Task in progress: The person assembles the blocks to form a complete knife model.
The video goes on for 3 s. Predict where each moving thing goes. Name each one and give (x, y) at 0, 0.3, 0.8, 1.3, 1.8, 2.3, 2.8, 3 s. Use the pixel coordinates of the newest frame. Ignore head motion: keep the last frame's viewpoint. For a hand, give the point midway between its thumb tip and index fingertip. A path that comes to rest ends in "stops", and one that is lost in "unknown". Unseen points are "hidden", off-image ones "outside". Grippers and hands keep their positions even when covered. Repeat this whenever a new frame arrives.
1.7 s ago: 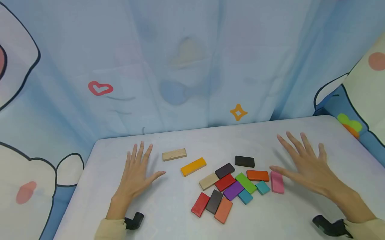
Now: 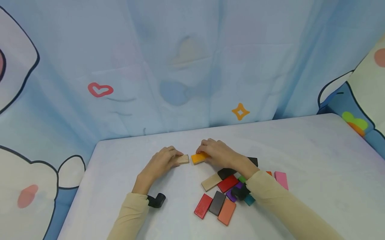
black block: (251, 161) (251, 161) (251, 161) (251, 161) (251, 161) (248, 161) (248, 160) (242, 154)
right hand: (211, 157) (210, 155) (206, 156) (205, 154) (242, 157) (252, 160) (253, 160) (247, 154)

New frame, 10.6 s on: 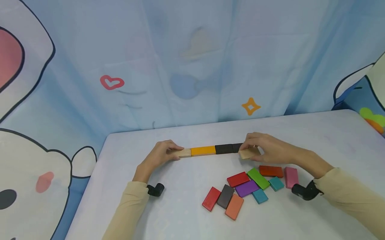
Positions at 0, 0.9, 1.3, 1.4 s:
short natural wood block: (248, 153) (260, 146) stops
right hand: (254, 157) (263, 147) stops

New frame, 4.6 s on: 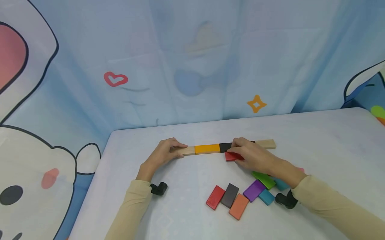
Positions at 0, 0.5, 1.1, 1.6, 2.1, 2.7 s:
red block: (215, 197) (215, 197) (215, 197) (213, 204) (213, 200) (214, 162)
right hand: (242, 156) (242, 156) (237, 161) (223, 206) (221, 200) (220, 163)

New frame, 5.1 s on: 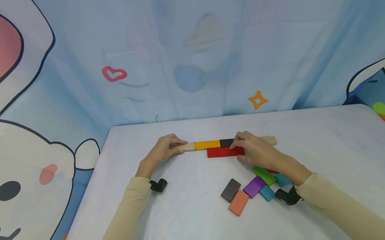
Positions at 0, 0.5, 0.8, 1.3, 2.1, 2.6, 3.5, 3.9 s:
dark gray block: (231, 190) (229, 192) (228, 192) (226, 191) (236, 159) (237, 158) (235, 160) (233, 163)
right hand: (243, 154) (238, 190) (236, 192) (233, 192) (241, 161) (243, 158) (243, 160) (239, 168)

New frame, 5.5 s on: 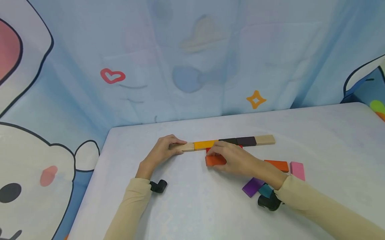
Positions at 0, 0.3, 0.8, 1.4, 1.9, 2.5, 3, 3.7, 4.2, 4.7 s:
purple block: (253, 187) (253, 187) (253, 187) (253, 187) (253, 187) (251, 190) (249, 191) (219, 168) stops
right hand: (221, 162) (220, 160) (222, 160) (224, 161) (243, 172) (255, 192) (252, 191) (225, 168) stops

